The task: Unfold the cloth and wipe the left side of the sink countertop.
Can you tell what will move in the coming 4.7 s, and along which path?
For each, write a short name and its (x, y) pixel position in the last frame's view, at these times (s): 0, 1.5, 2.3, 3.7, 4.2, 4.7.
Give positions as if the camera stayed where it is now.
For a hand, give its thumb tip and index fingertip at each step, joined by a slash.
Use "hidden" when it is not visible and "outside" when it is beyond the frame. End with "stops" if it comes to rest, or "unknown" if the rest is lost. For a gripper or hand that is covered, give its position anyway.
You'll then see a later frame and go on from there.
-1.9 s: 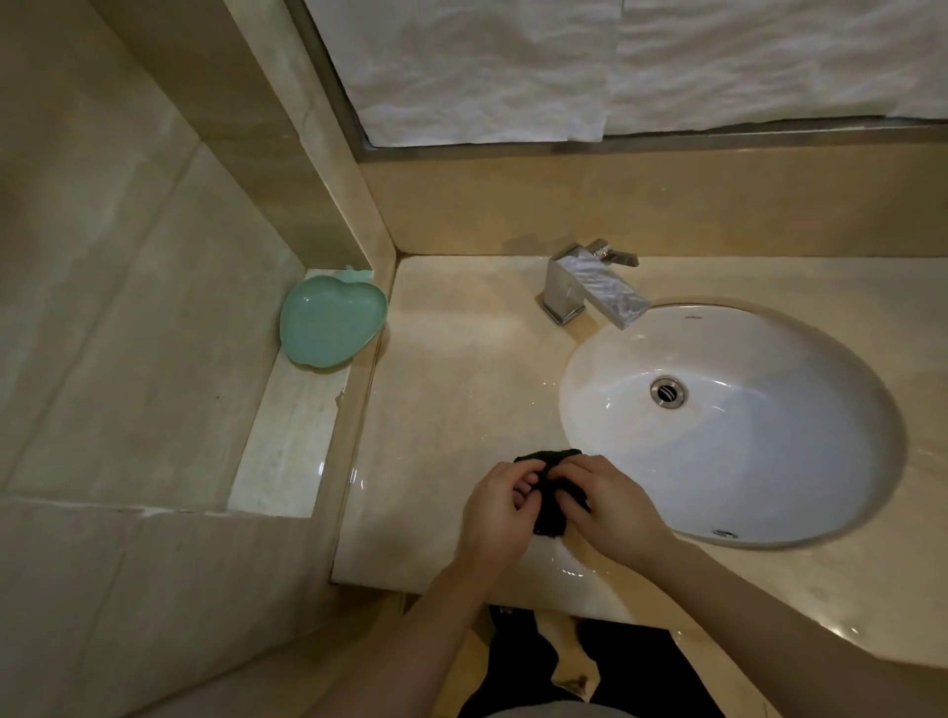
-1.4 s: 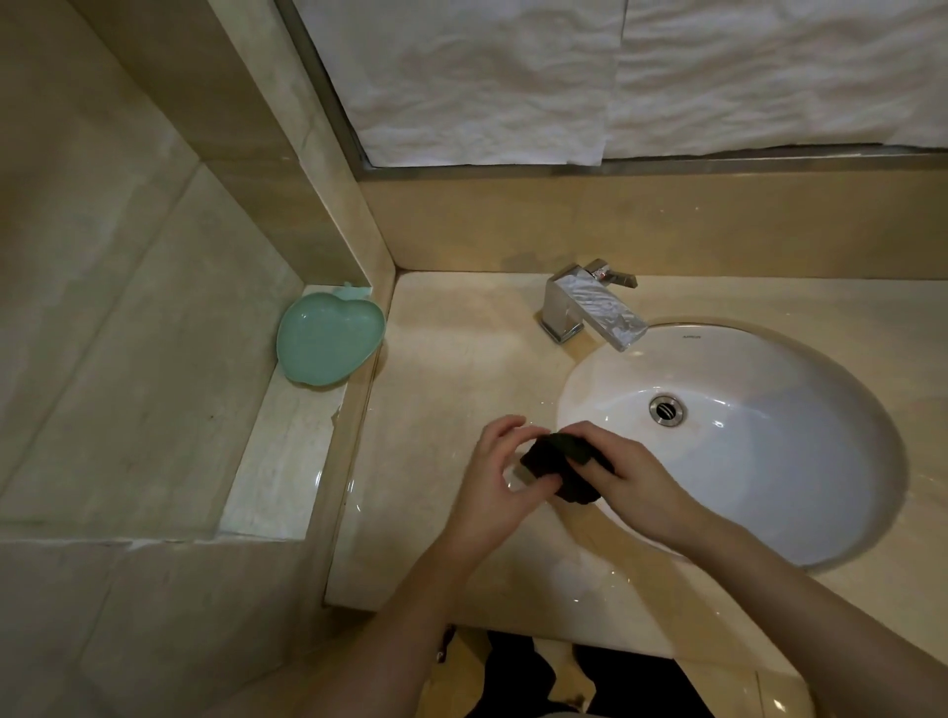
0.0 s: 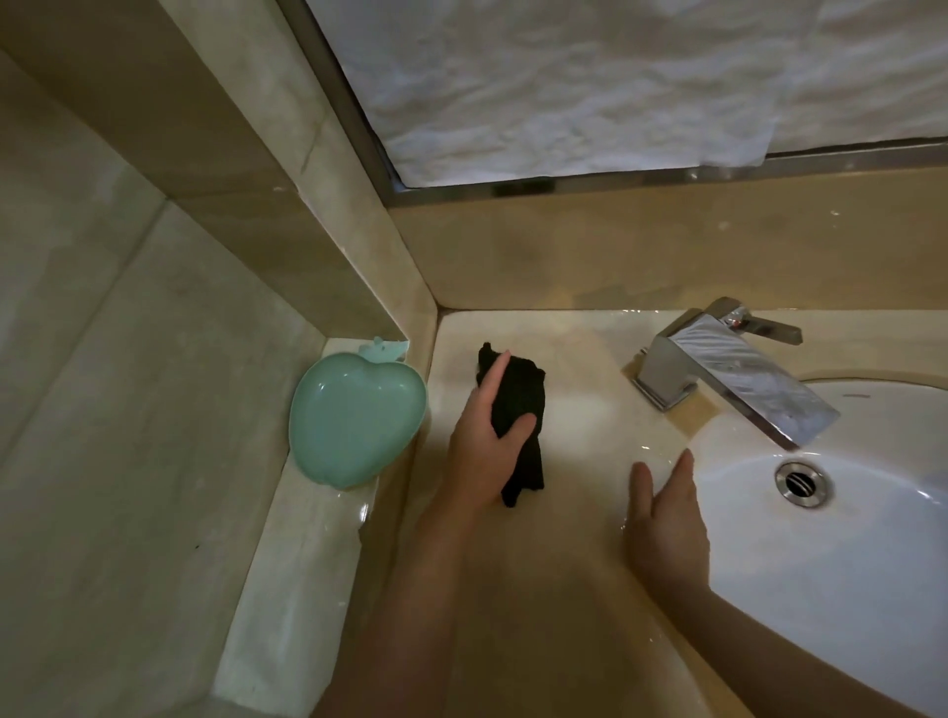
black cleaning cloth: (515, 419) (571, 414) (486, 432) (492, 490) (466, 550) (522, 527)
left hand: (533, 416)/(510, 352) (568, 430)/(575, 389) (490, 434)/(475, 388) (492, 499)/(479, 449) (474, 561)/(455, 505) (553, 562)/(514, 490)
right hand: (643, 463)/(686, 450) (639, 462)/(675, 449) (662, 529)/(648, 559) (665, 530)/(648, 549) (765, 632)/(742, 639) (776, 692)/(741, 659)

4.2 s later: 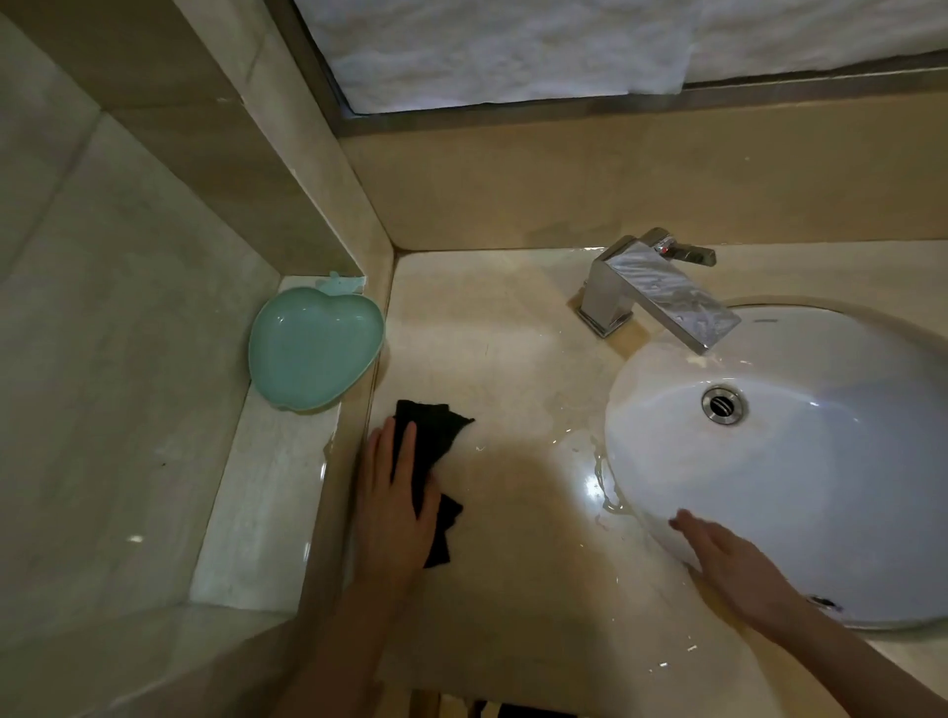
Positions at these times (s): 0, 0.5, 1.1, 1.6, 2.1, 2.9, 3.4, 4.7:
black cleaning cloth: (427, 466) (477, 442) (616, 456) (405, 485) (546, 480) (486, 542) (421, 581) (473, 547)
left hand: (434, 475)/(415, 428) (504, 470)/(469, 411) (604, 465)/(597, 425) (425, 524)/(400, 471) (548, 533)/(532, 476) (478, 542)/(472, 508) (456, 603)/(409, 525) (446, 562)/(445, 505)
right hand: (680, 514)/(664, 526) (683, 550)/(662, 540) (695, 560)/(663, 539) (681, 555)/(664, 546) (686, 560)/(662, 547) (689, 568)/(672, 554) (687, 565)/(672, 555) (855, 593)/(802, 595)

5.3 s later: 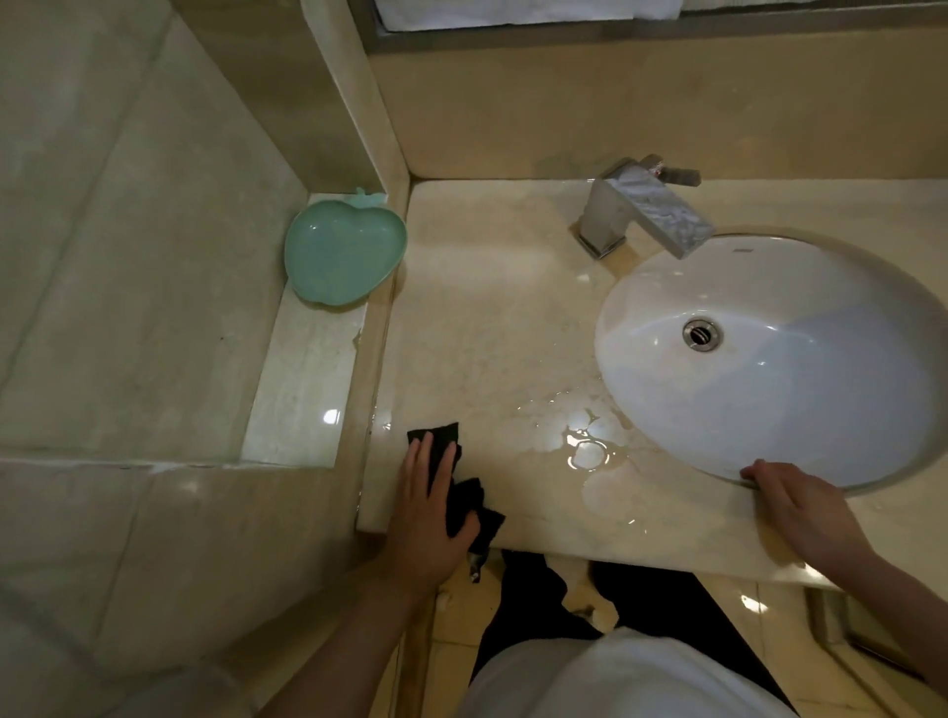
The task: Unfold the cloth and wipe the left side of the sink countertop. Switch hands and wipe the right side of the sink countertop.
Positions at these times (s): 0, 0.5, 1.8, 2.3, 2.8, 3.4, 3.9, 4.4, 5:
black cleaning cloth: (456, 493) (597, 469) (528, 476) (595, 446) (473, 430) (561, 395) (459, 460) (698, 429) (701, 463)
left hand: (473, 503)/(451, 443) (632, 489)/(590, 422) (441, 510)/(421, 470) (434, 500)/(410, 465) (412, 513)/(387, 471) (416, 521)/(383, 478) (428, 511)/(385, 482) (548, 531)/(534, 488) (585, 526)/(554, 474)
right hand: (761, 459)/(741, 475) (770, 479)/(750, 492) (514, 492)/(513, 435) (605, 474)/(599, 434) (482, 418)/(472, 373) (552, 416)/(554, 387) (454, 502)/(450, 461) (693, 438)/(686, 410) (720, 504)/(696, 460)

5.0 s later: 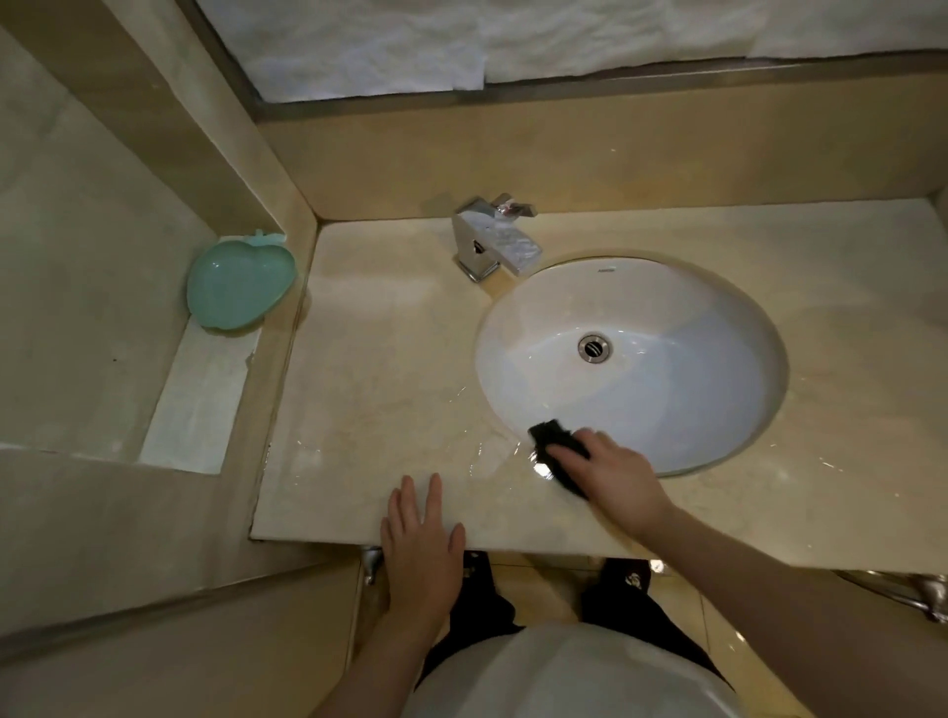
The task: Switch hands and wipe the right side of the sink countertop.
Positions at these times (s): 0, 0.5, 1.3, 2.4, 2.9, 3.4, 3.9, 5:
black cleaning cloth: (561, 454) (789, 479) (762, 505) (629, 466) (799, 484) outside outside (860, 455)
left hand: (456, 517)/(430, 471) (588, 498)/(576, 464) (540, 447)/(543, 446) (534, 444)/(540, 452) (586, 447)/(592, 465) (658, 455)/(655, 472) (653, 453)/(655, 464) (643, 456)/(647, 475)
right hand: (581, 491)/(556, 451) (796, 463)/(792, 439) (750, 514)/(763, 489) (617, 469)/(636, 449) (801, 468)/(845, 448) outside outside (837, 464)/(853, 438)

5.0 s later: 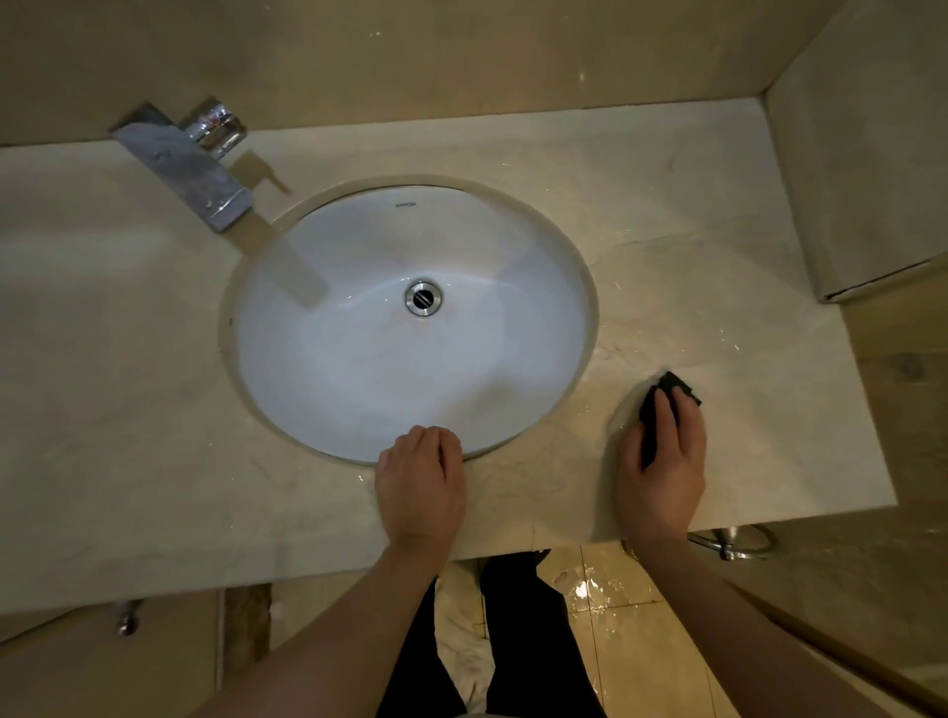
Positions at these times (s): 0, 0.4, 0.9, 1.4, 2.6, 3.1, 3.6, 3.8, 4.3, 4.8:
black cleaning cloth: (662, 415) (552, 383) (729, 406) (639, 436) (827, 343) (832, 392) (719, 400) (673, 393) (555, 367) (712, 353)
left hand: (438, 442)/(449, 460) (438, 440)/(449, 458) (438, 440)/(447, 459) (441, 441)/(450, 459) (504, 403)/(519, 413) (496, 396)/(510, 395) (499, 399)/(510, 421) (501, 406)/(512, 423) (501, 412)/(512, 418) (505, 412)/(514, 431)
right hand: (640, 426)/(658, 394) (540, 390)/(543, 358) (737, 398)/(742, 362) (633, 445)/(646, 418) (849, 329)/(856, 294) (823, 396)/(823, 359) (715, 412)/(713, 378) (669, 404)/(670, 369) (555, 375)/(548, 338) (733, 341)/(727, 297)

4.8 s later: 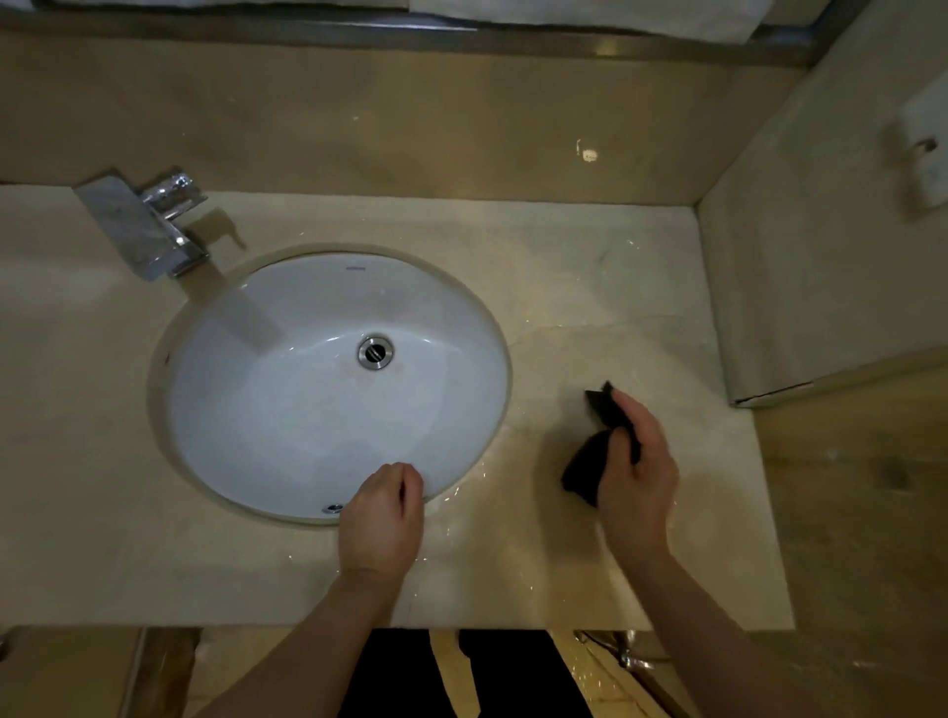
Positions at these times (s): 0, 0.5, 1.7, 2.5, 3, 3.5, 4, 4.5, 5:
black cleaning cloth: (601, 446) (665, 417) (610, 352) (556, 331) (499, 377) (655, 259) (599, 247) (498, 245) (421, 269)
left hand: (403, 478)/(413, 498) (413, 448)/(434, 469) (421, 440)/(438, 475) (423, 444)/(440, 475) (426, 457)/(438, 475) (426, 444)/(437, 469) (431, 444)/(438, 474) (434, 451)/(438, 475) (451, 460)/(449, 482)
right hand: (623, 436)/(617, 393) (668, 402)/(694, 366) (616, 348)/(607, 313) (556, 321)/(547, 293) (504, 358)/(488, 326) (643, 237)/(663, 212) (601, 231)/(601, 206) (498, 229)/(486, 203) (429, 253)/(405, 230)

